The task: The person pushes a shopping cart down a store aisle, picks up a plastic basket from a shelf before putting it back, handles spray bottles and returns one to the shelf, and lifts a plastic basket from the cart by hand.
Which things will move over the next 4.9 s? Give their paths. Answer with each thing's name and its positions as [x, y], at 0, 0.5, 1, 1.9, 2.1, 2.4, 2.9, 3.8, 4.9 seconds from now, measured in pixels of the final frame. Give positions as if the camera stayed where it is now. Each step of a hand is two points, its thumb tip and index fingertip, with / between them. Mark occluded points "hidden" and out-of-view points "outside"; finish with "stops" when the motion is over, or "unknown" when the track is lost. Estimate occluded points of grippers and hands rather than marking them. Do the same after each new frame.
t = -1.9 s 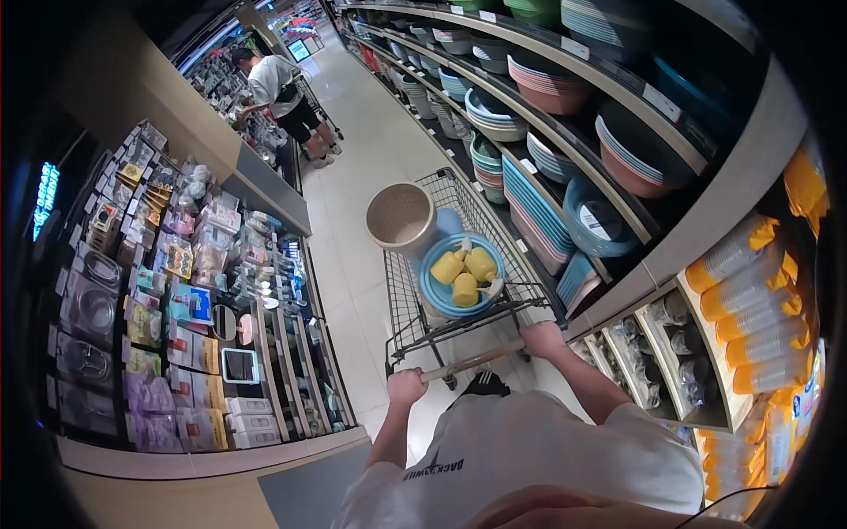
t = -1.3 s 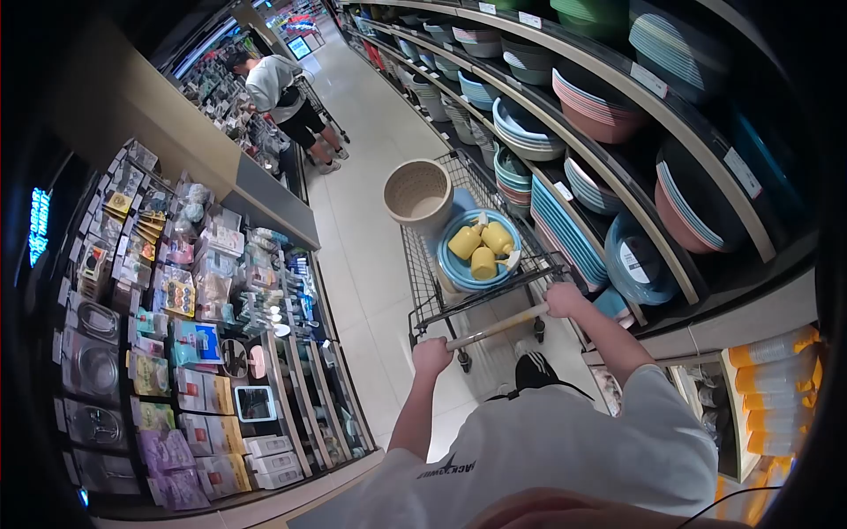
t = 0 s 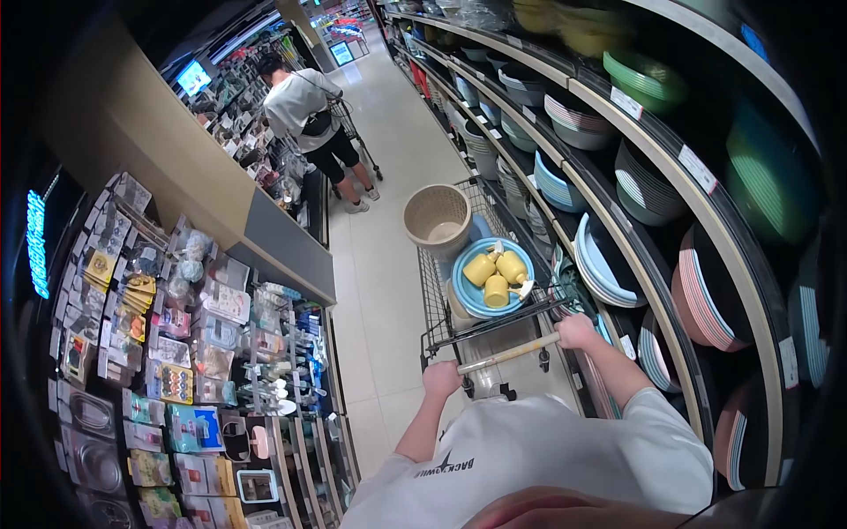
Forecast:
metal shopping cart: [487, 275] [466, 223] [451, 182] [420, 130] [414, 123] [410, 114] [404, 101] [398, 89] [394, 75]
left hand: [459, 373]/[454, 370] [440, 310]/[436, 308] [421, 251]/[417, 252] [399, 175]/[398, 176] [394, 164]/[393, 166] [391, 151]/[389, 153] [387, 131]/[385, 132] [388, 111]/[387, 112] [385, 92]/[384, 93]
right hand: [561, 343]/[563, 335] [537, 282]/[538, 277] [509, 226]/[510, 227] [465, 153]/[466, 153] [456, 145]/[458, 145] [448, 132]/[449, 131] [439, 115]/[439, 113] [445, 121]/[448, 123] [420, 92]/[421, 95]

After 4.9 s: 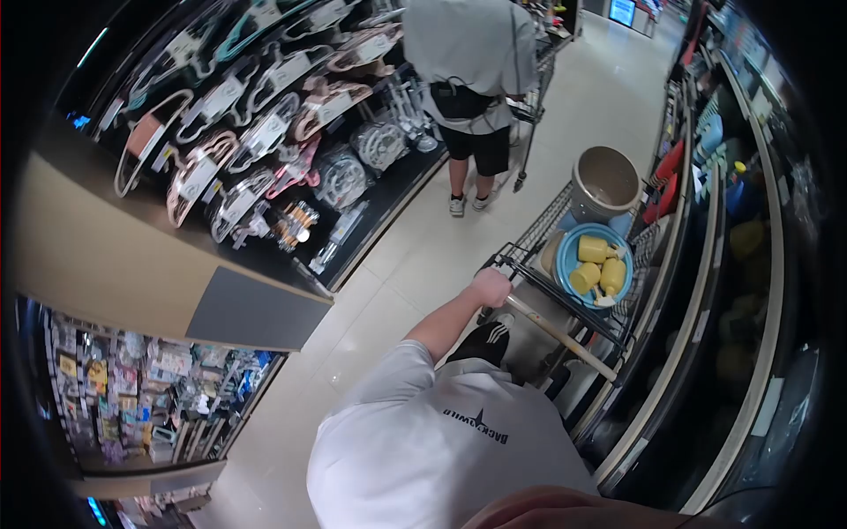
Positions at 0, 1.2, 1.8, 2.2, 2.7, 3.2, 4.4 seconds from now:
metal shopping cart: [582, 262] [608, 193] [620, 175] [631, 157] [633, 117] [638, 103] [652, 73]
left hand: [500, 298]/[498, 295] [541, 197]/[538, 194] [555, 180]/[552, 176] [569, 163]/[567, 161] [573, 137]/[571, 135] [586, 113]/[584, 111] [616, 78]/[613, 78]
right hand: [551, 372]/[549, 375] [580, 326]/[603, 335] [634, 290]/[651, 289] [647, 262]/[638, 274] [663, 168]/[668, 167] [660, 157]/[663, 155] [672, 110]/[674, 113]

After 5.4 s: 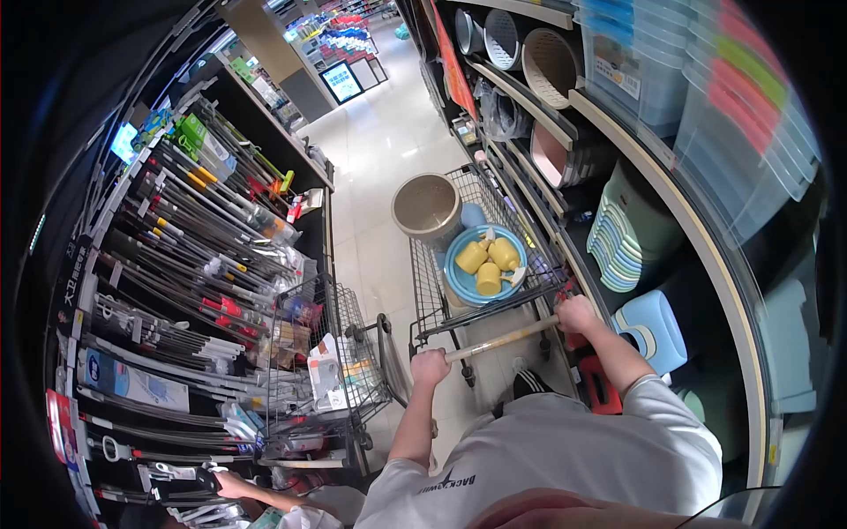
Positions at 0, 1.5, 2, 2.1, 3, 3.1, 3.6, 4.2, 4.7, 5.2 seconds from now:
metal shopping cart: [479, 264] [438, 161] [428, 142] [425, 137] [410, 106] [409, 103] stops
left hand: [446, 360]/[442, 359] [418, 225]/[414, 225] [402, 200]/[401, 199] [399, 195]/[398, 194] [392, 146]/[390, 154] [399, 137]/[400, 144] [413, 132]/[409, 141] stops
right hand: [562, 324]/[567, 319] [504, 191]/[507, 189] [486, 171]/[487, 168] [482, 166]/[484, 163] [451, 129]/[450, 126] [449, 129]/[447, 125] [487, 62]/[491, 75] [501, 50]/[504, 64] [507, 49]/[508, 61] [509, 45]/[511, 59]

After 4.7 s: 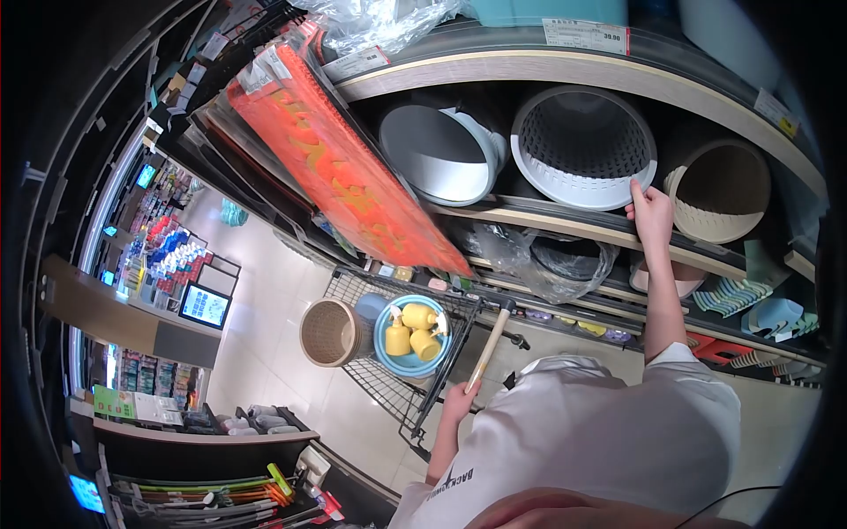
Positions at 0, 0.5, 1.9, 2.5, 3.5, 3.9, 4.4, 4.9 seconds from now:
metal shopping cart: [404, 341] [403, 340] [413, 341] [403, 348] [390, 382] stops
light gray perforated plastic basket: [584, 147] [583, 146] [566, 172] [532, 251] [474, 330] [470, 333] [482, 339] [494, 341]
left hand: [479, 382]/[473, 395] [480, 382]/[474, 395] [483, 383]/[477, 393] [475, 383]/[470, 386] [415, 440]/[389, 388] [411, 410]/[387, 387] [422, 421]/[413, 404] [441, 424]/[433, 410]
right hand: [633, 180]/[631, 200] [637, 171]/[635, 194] [621, 217]/[617, 214] [582, 257]/[563, 254] [512, 323]/[503, 330] [519, 327]/[510, 332] [529, 333]/[521, 338] [533, 335]/[523, 339]

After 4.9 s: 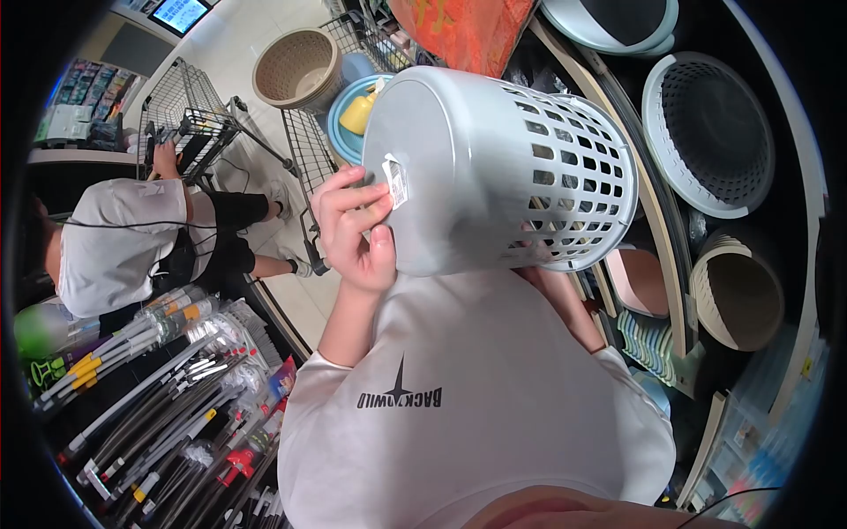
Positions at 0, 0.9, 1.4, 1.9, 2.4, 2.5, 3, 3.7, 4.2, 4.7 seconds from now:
light gray perforated plastic basket: [496, 172] [494, 168] [492, 157] [497, 149] [489, 141] [490, 140] [489, 135] [475, 130] stops
left hand: [388, 222]/[385, 194] [454, 275]/[403, 170] [450, 266]/[389, 134] [449, 236]/[398, 123] [446, 232]/[389, 133] [446, 229]/[380, 122] [447, 222]/[391, 104] [444, 189]/[381, 123] [465, 227]/[386, 107] [463, 222]/[393, 121]
right hand: [530, 202]/[512, 197] [528, 209]/[511, 204] [520, 196]/[503, 191] [516, 189]/[500, 185] [515, 185]/[499, 183] [516, 186]/[500, 183] [514, 187]/[498, 184] [500, 188]/[485, 202] [509, 178]/[489, 179] [512, 179]/[492, 179]

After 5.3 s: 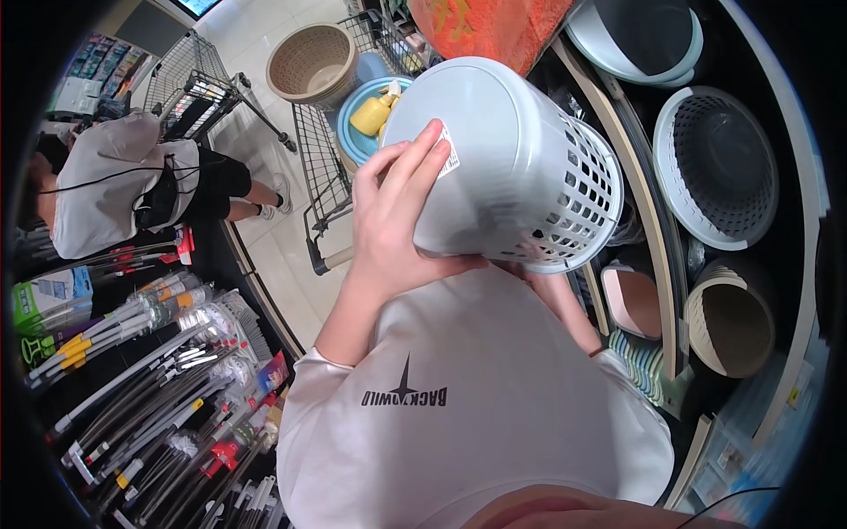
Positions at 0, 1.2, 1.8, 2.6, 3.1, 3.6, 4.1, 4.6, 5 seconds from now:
metal shopping cart: [357, 138] [357, 138] [357, 138] [357, 138] [393, 125] [429, 126] [469, 149] [486, 160] [490, 163]
light gray perforated plastic basket: [500, 164] [508, 175] [443, 148] [315, 57] [321, 71] stops
left hand: [473, 259]/[450, 146] [500, 296]/[464, 240] [391, 195]/[361, 166] [302, 95]/[287, 104] [404, 223]/[405, 220] [502, 173]/[503, 156] [670, 134]/[659, 102] [694, 143]/[685, 131] [701, 146]/[688, 138]
right hand: [532, 205]/[512, 200] [533, 203]/[514, 195] [478, 195]/[482, 181] [432, 220]/[428, 219] [466, 203]/[471, 202] [472, 220]/[479, 217] [514, 251]/[504, 228] [525, 262]/[517, 241] [530, 263]/[521, 242]

